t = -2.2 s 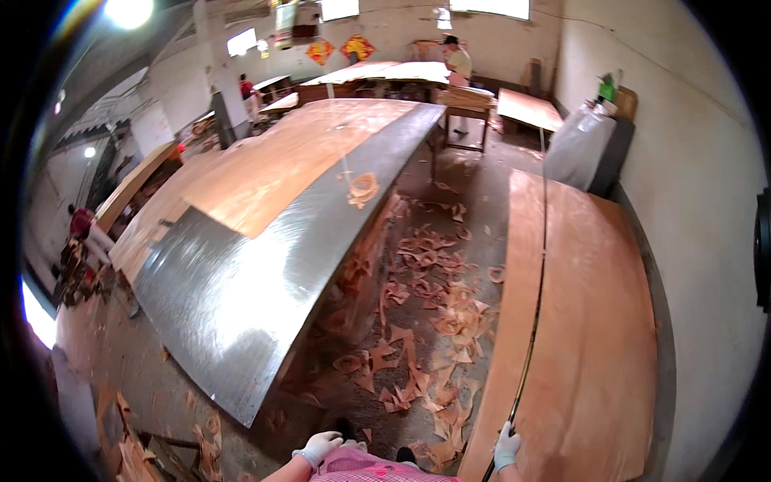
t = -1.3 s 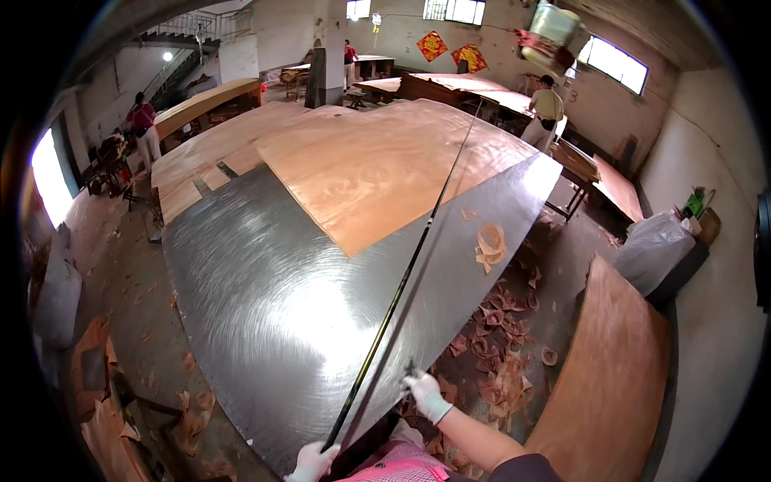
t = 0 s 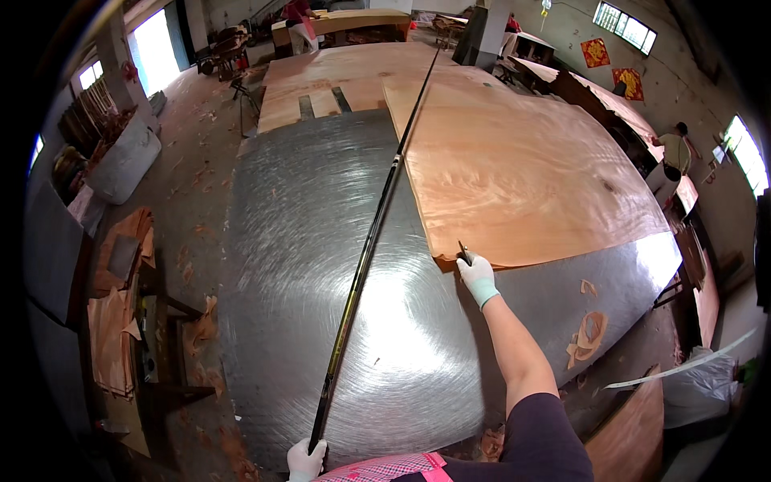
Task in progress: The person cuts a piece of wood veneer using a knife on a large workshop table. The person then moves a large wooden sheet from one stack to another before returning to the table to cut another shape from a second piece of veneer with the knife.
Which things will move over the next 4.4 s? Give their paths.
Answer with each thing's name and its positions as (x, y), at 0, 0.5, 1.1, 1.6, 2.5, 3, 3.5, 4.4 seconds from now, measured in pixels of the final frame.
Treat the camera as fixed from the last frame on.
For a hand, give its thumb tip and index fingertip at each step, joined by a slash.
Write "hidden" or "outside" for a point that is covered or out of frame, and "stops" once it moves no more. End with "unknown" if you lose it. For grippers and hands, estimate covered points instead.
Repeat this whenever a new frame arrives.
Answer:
long black rod: (385, 202) (386, 214) (389, 215) (377, 214) (351, 198) (360, 194) (440, 247) (327, 400)
black utility knife: (464, 252) (452, 262) (444, 262) (446, 258) (528, 130) (502, 268) (468, 426) outside
large veneer sheet: (512, 169) (509, 174) (509, 175) (506, 176) (531, 149) (535, 174) (514, 231) (400, 308)
left hand: (323, 443)/(324, 450) (324, 447)/(324, 452) (329, 446)/(328, 451) (326, 447)/(327, 453) (323, 443)/(323, 451) (307, 437)/(307, 442) (296, 423)/(293, 428) (216, 454)/(212, 451)
right hand: (457, 258)/(461, 257) (451, 270)/(453, 269) (444, 270)/(454, 255) (447, 267)/(452, 267) (507, 123)/(509, 121) (484, 266)/(480, 260) (453, 431)/(451, 425) outside

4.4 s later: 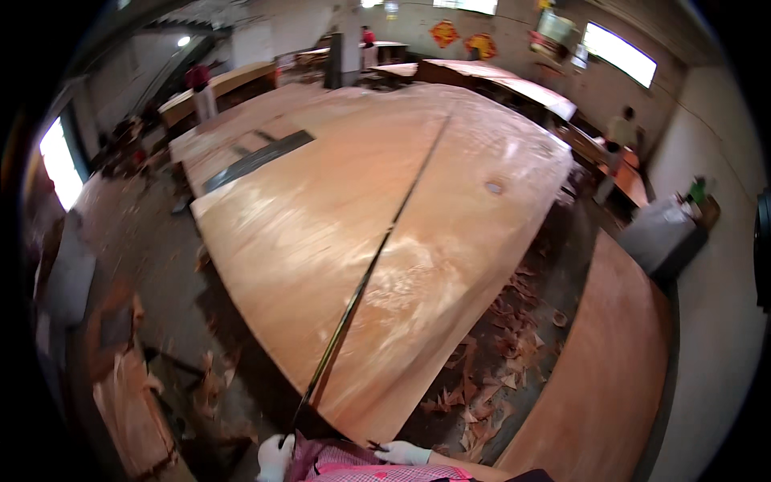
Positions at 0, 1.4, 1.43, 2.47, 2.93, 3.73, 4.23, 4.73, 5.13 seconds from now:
long black rod: (377, 255) (469, 142) stops
black utility knife: (377, 446) (281, 445) (281, 445) (533, 403) (567, 325) (541, 208) (500, 176) (508, 194) (498, 191)
large veneer sheet: (385, 223) (403, 210) stops
veneer scrap with curved cutouts: hidden (138, 394) (137, 392) (328, 197) (376, 191) (457, 191) (478, 187) (481, 203) (477, 204)
left hand: (293, 438)/(287, 443) (137, 429)/(139, 432) (134, 424)/(136, 427) (285, 196)/(290, 191) (365, 159)/(369, 159) (468, 200)/(467, 200) (495, 205)/(497, 209) (491, 213)/(484, 215) (491, 216)/(474, 215)
right hand: (374, 455)/(374, 450) (276, 452)/(284, 460) (278, 452)/(286, 460) (520, 405)/(517, 409) (559, 326)/(557, 328) (538, 213)/(535, 215) (499, 184)/(503, 186) (509, 199)/(512, 201) (502, 193)/(496, 194)

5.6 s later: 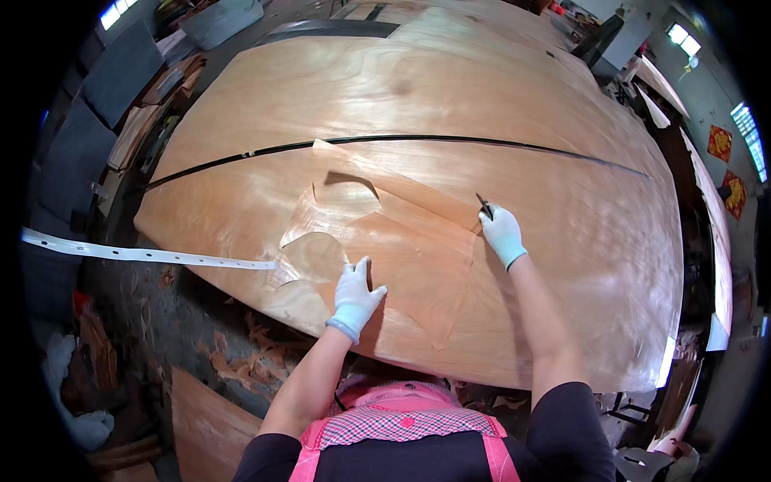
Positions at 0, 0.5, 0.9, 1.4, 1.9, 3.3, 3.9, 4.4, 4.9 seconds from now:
black utility knife: (484, 206) (534, 175) (448, 275) (439, 301) (448, 320) (423, 260) (422, 289) (421, 313) (396, 265)
veneer scrap with curved cutouts: (395, 241) (413, 182) (386, 210) (371, 229) (385, 235) stops
left hand: (383, 289)/(366, 258) (352, 314)/(347, 297) (371, 307)/(369, 289) (385, 264)/(370, 244) (402, 280)/(378, 251) (377, 274)/(371, 259) (376, 275)/(368, 256) (392, 280)/(365, 255) (391, 278)/(356, 246)
right hand: (481, 214)/(485, 213) (509, 177)/(504, 170) (447, 282)/(444, 272) (445, 306)/(439, 295) (446, 322)/(444, 315) (420, 274)/(416, 269) (395, 310)/(393, 278) (453, 325)/(426, 307) (424, 266)/(395, 261)

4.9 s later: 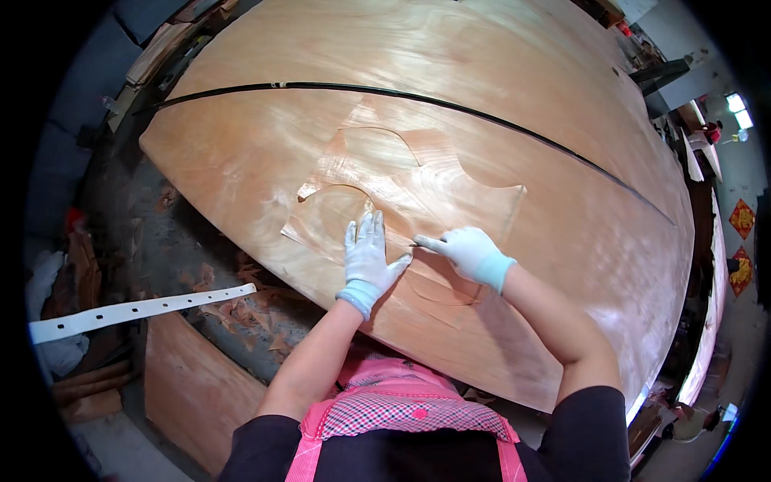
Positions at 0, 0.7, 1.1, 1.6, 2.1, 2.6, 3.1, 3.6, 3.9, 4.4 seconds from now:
black utility knife: (418, 245) (450, 243) (460, 251) (458, 258) (462, 306) (521, 242) (521, 188) (471, 268) (437, 265) (437, 278)
veneer scrap with curved cutouts: (410, 202) (410, 202) (410, 202) (410, 202) (410, 202) (410, 202) (432, 185) (479, 174) stops
left hand: (408, 255)/(378, 213) (407, 257)/(384, 216) (451, 267)/(450, 249) (454, 278)/(447, 242) (458, 286)/(456, 249) (459, 285)/(453, 246) (459, 289)/(452, 249) (449, 273)/(441, 239) (439, 262)/(430, 229) (436, 261)/(429, 227)
right hand: (448, 253)/(418, 241) (479, 264)/(453, 235) (485, 270)/(464, 241) (476, 290)/(466, 253) (456, 340)/(472, 305) (508, 250)/(518, 241) (521, 192)/(528, 194) (464, 280)/(462, 269) (446, 285)/(456, 258) (453, 304)/(450, 280)

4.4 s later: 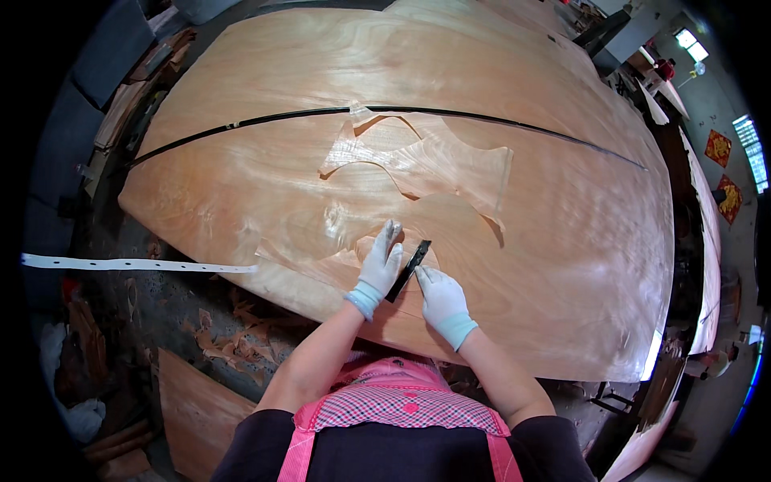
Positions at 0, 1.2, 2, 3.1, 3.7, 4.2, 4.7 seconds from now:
long white perforated tape: (139, 264) (139, 264) (119, 159) (128, 287) stops
short white tape piece: hidden hidden hidden (332, 275) (362, 243) (356, 254) (358, 244)
left hand: (402, 252)/(389, 223) (295, 324)/(263, 300) (278, 288)/(273, 277) (325, 289)/(335, 293) (357, 251)/(361, 260) (347, 279)/(348, 290) (343, 251)/(347, 254)
right hand: (428, 290)/(421, 268) (322, 261)/(319, 226) (305, 362)/(311, 356) (390, 269)/(375, 247) (384, 265)/(370, 246) (381, 269)/(357, 255) (406, 266)/(399, 245)

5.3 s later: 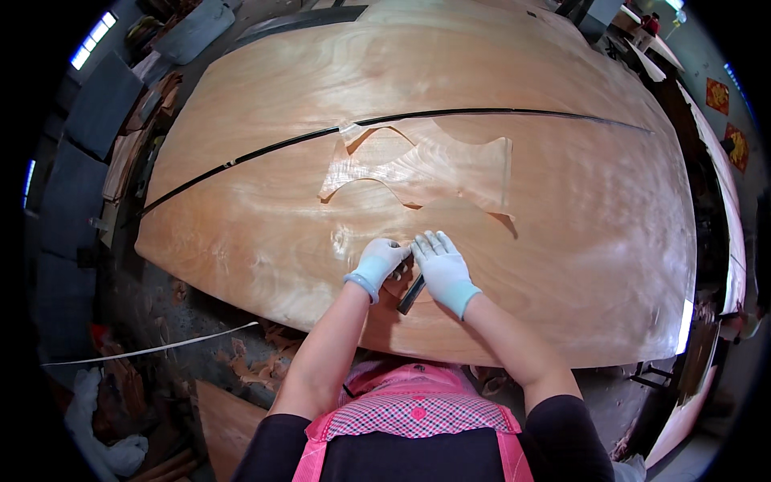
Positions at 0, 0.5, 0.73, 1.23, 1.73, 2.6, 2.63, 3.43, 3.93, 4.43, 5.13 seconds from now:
black utility knife: (413, 292) (413, 292) (413, 292) (413, 292) (413, 292) (413, 292) (413, 292) (431, 278) (486, 270) (492, 208) (185, 380)
veneer scrap with curved cutouts: (424, 165) (424, 165) (424, 165) (424, 165) (424, 165) (424, 165) (424, 165) (424, 165) (424, 165) (414, 164) (236, 274)
left hand: (410, 250)/(407, 262) (369, 249)/(359, 256) (392, 295)/(396, 303) (399, 300)/(400, 314) (355, 309)/(347, 315) (446, 296)/(432, 312) (444, 298)/(428, 312) (411, 304)/(402, 293) (449, 326)/(447, 321) (395, 330)/(399, 323) (230, 345)/(233, 337)
right hand: (426, 262)/(418, 242) (423, 262)/(416, 242) (425, 287)/(411, 267) (414, 311)/(403, 291) (417, 319)/(394, 305) (457, 275)/(467, 269) (459, 272)/(470, 265) (439, 286)/(439, 285) (456, 274)/(444, 267) (484, 215)/(489, 210) (228, 358)/(241, 364)

